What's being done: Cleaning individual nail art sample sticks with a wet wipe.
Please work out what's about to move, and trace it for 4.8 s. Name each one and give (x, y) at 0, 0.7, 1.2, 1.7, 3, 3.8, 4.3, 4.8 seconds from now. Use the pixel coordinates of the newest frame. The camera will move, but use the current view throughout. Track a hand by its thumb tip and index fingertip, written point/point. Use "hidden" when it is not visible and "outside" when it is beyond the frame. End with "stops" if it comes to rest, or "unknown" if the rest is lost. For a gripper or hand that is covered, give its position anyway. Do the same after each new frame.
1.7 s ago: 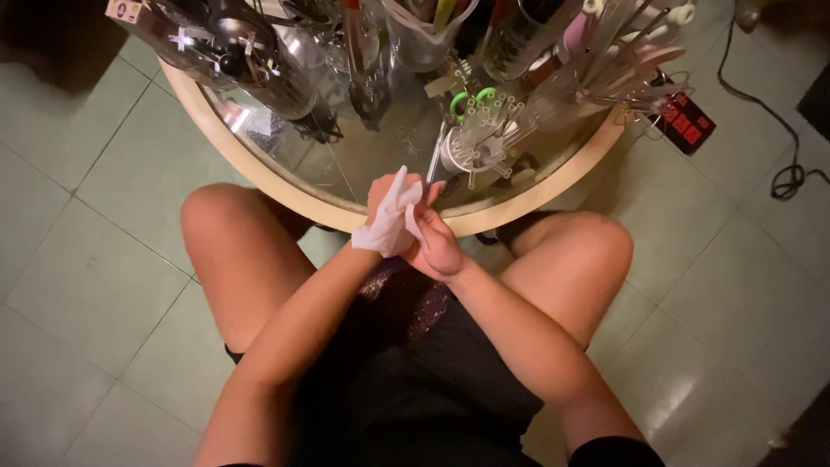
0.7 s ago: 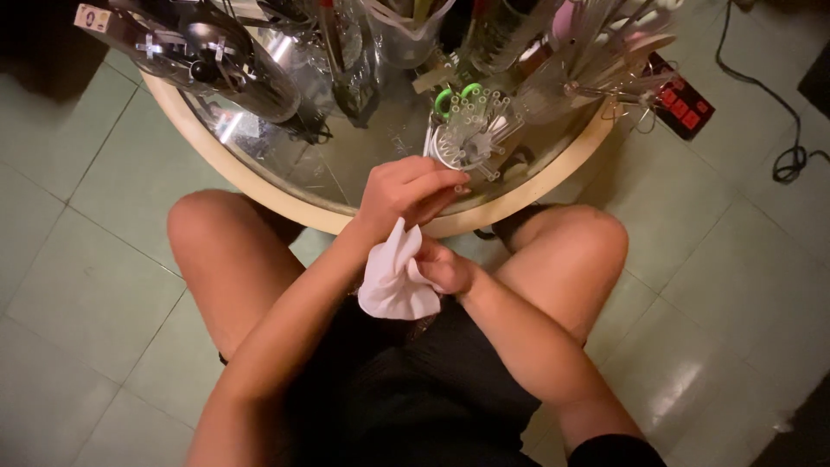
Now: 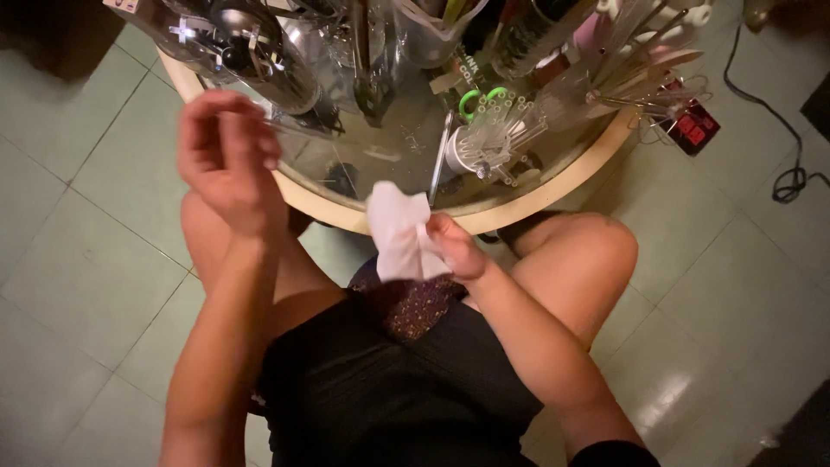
white wet wipe: (402, 235) (382, 237) (390, 230) (399, 208) (401, 204) (398, 205) (391, 206) (392, 230)
clear nail sample stick: (324, 137) (358, 190) (370, 190) (393, 187) (397, 193) (395, 184) (374, 181) (357, 173)
left hand: (249, 114)/(250, 108) (333, 160)/(337, 148) (349, 166)/(348, 154) (379, 184)/(382, 174) (373, 176)/(377, 164) (378, 180)/(382, 168) (351, 159)/(352, 144) (328, 146)/(317, 121)
right hand: (426, 232)/(408, 222) (387, 229)/(376, 221) (392, 220)/(381, 213) (403, 210)/(394, 197) (426, 195)/(401, 194) (402, 214)/(398, 187) (403, 210)/(392, 202) (403, 212)/(389, 204)

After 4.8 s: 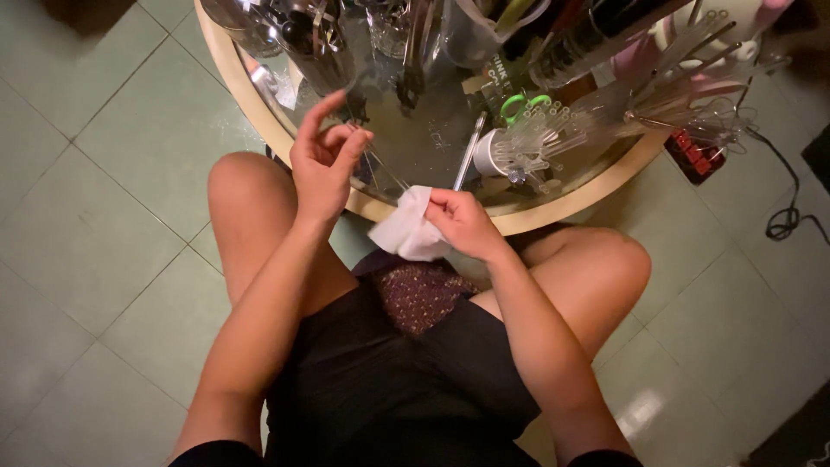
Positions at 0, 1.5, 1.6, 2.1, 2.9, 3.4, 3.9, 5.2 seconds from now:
white wet wipe: (409, 226) (421, 193) (420, 215) (408, 204) (410, 211) (413, 207) stops
clear nail sample stick: (383, 166) (417, 184) (420, 187) (408, 176) (395, 175) (409, 177) (426, 183) (421, 185)
left hand: (360, 135)/(351, 110) (408, 183)/(404, 178) (411, 185)/(405, 180) (394, 166)/(395, 159) (377, 151)/(376, 143) (400, 169)/(401, 161) (414, 181)/(414, 173) (410, 183)/(407, 177)

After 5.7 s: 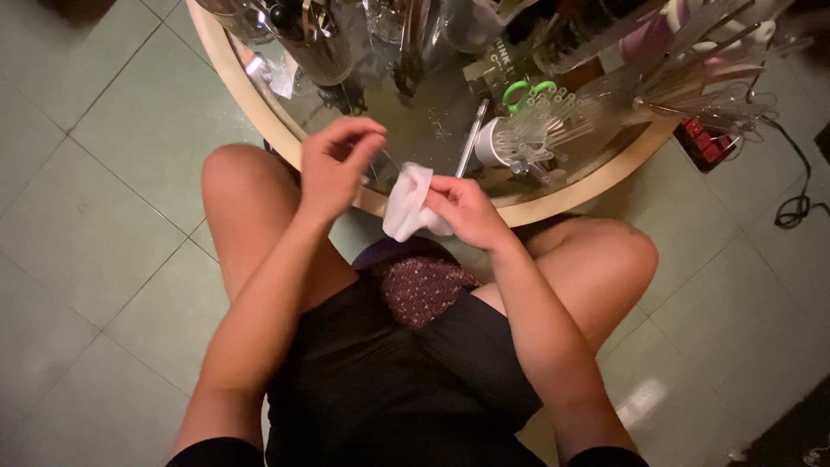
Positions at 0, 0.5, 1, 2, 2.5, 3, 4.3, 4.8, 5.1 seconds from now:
white wet wipe: (410, 204) (420, 212) (416, 204) (420, 200) (409, 193) (413, 202) (414, 227) (411, 207) (417, 208)
clear nail sample stick: (392, 158) (403, 166) (425, 179) (392, 158) (394, 161) (407, 164) (378, 155) (395, 163) (409, 170)
left hand: (379, 139)/(380, 132) (384, 146)/(387, 134) (416, 181)/(415, 168) (368, 130)/(371, 113) (376, 132)/(379, 120) (395, 150)/(397, 133) (343, 117)/(343, 113) (380, 144)/(378, 136) (396, 158)/(394, 150)

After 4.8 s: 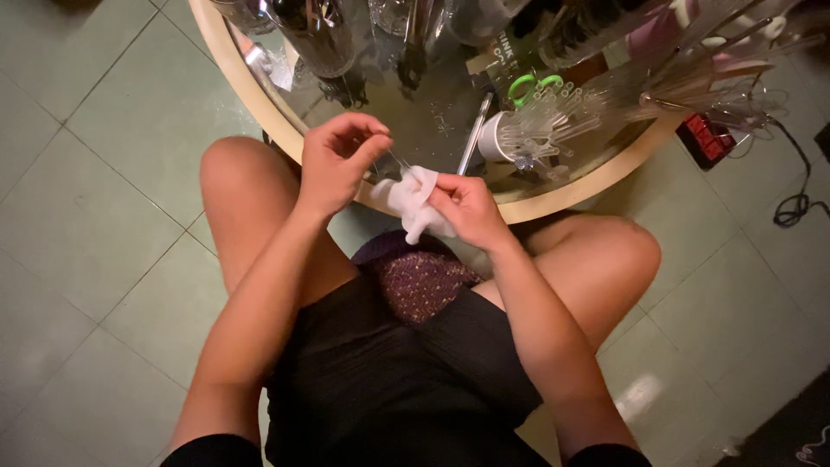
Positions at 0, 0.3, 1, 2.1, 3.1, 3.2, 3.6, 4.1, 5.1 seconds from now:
white wet wipe: (414, 204) (420, 205) (421, 211) (424, 205) (424, 194) (422, 210) (412, 213) (449, 174) (418, 196)
clear nail sample stick: (398, 160) (412, 166) (393, 151) (418, 166) (427, 177) (429, 180) (370, 148) (427, 154) (411, 163)
left hand: (385, 140)/(382, 132) (400, 154)/(398, 146) (370, 128)/(370, 119) (405, 154)/(404, 147) (419, 174)/(416, 167) (420, 173)/(416, 167) (339, 114)/(342, 107) (398, 149)/(401, 138) (397, 149)/(398, 143)
right hand: (426, 193)/(413, 181) (430, 190)/(417, 177) (436, 186)/(423, 186) (433, 186)/(421, 180) (430, 192)/(422, 181) (431, 191)/(421, 181) (423, 197)/(411, 187) (453, 175)/(449, 165) (433, 192)/(420, 185)

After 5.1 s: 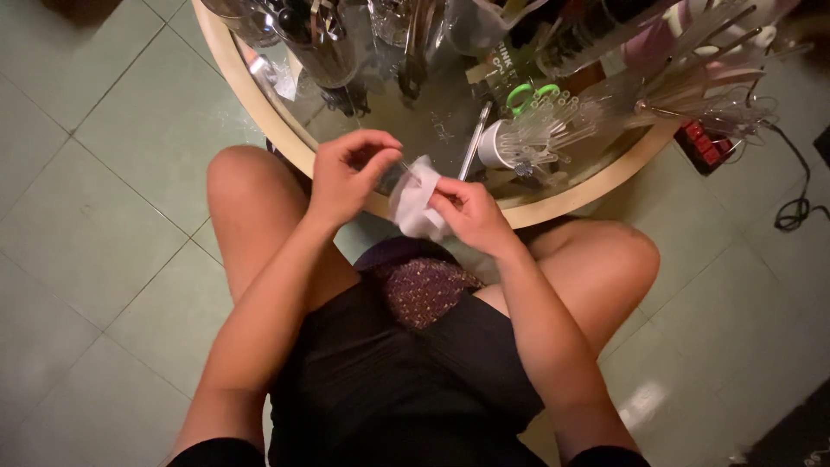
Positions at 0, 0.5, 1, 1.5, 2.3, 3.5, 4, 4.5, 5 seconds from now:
white wet wipe: (416, 201) (426, 202) (422, 210) (430, 217) (429, 212) (420, 224) (421, 228) (442, 218) (449, 211)
clear nail sample stick: (409, 169) (421, 177) (427, 184) (391, 173) (418, 172) (401, 165) (455, 150) (457, 144) (459, 137)
clear nail sample stick: hidden hidden hidden hidden hidden hidden hidden (525, 126) (471, 56)
left hand: (395, 155)/(395, 149) (406, 170)/(405, 165) (423, 183)/(408, 180) (368, 134)/(357, 154) (414, 167)/(397, 170) (402, 137)/(393, 140) (444, 187)/(429, 176) (511, 136)/(521, 118) (435, 16)/(437, 9)
right hand: (431, 197)/(418, 190) (433, 195)/(424, 186) (428, 197)/(423, 190) (430, 197)/(424, 196) (430, 197)/(420, 197) (436, 220)/(414, 221) (437, 219)/(416, 219) (466, 204)/(444, 197) (471, 195)/(448, 187)

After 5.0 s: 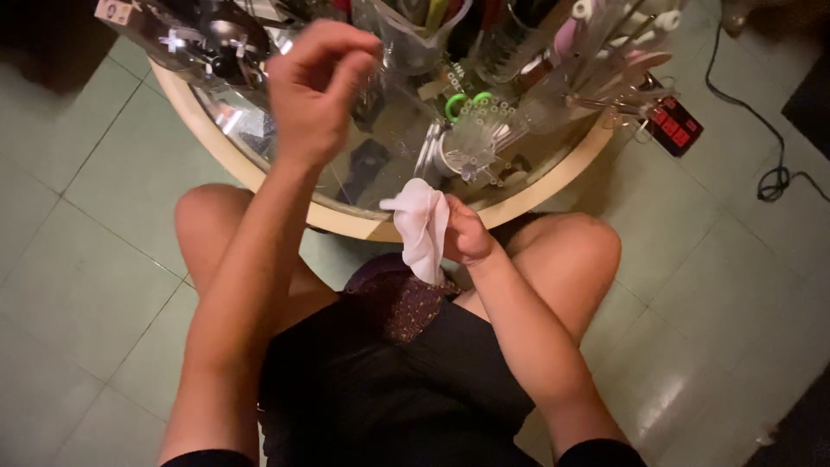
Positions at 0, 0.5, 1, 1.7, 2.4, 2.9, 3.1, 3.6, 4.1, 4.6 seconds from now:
white wet wipe: (420, 228) (391, 224) (382, 230) (393, 229) (389, 228) (384, 227) (392, 222) (400, 226) (403, 215) (410, 198)
clear nail sample stick: (406, 86) (386, 211) (346, 181) (369, 186) (378, 191) (371, 184) (386, 185) (376, 181) (377, 196) (377, 195)
left hand: (364, 54)/(366, 46) (361, 190)/(366, 183) (325, 158)/(326, 151) (355, 175)/(356, 167) (362, 180)/(364, 175) (355, 167)/(361, 155) (371, 176)/(378, 165) (357, 165)/(360, 151) (361, 186)/(364, 180) (354, 181)/(358, 178)
right hand: (440, 211)/(417, 205) (401, 205)/(375, 203) (385, 216)/(373, 217) (394, 213)/(380, 215) (392, 210)/(375, 210) (393, 216)/(376, 211) (396, 210)/(380, 207) (402, 208)/(393, 210) (401, 203)/(398, 203) (414, 205)/(409, 200)

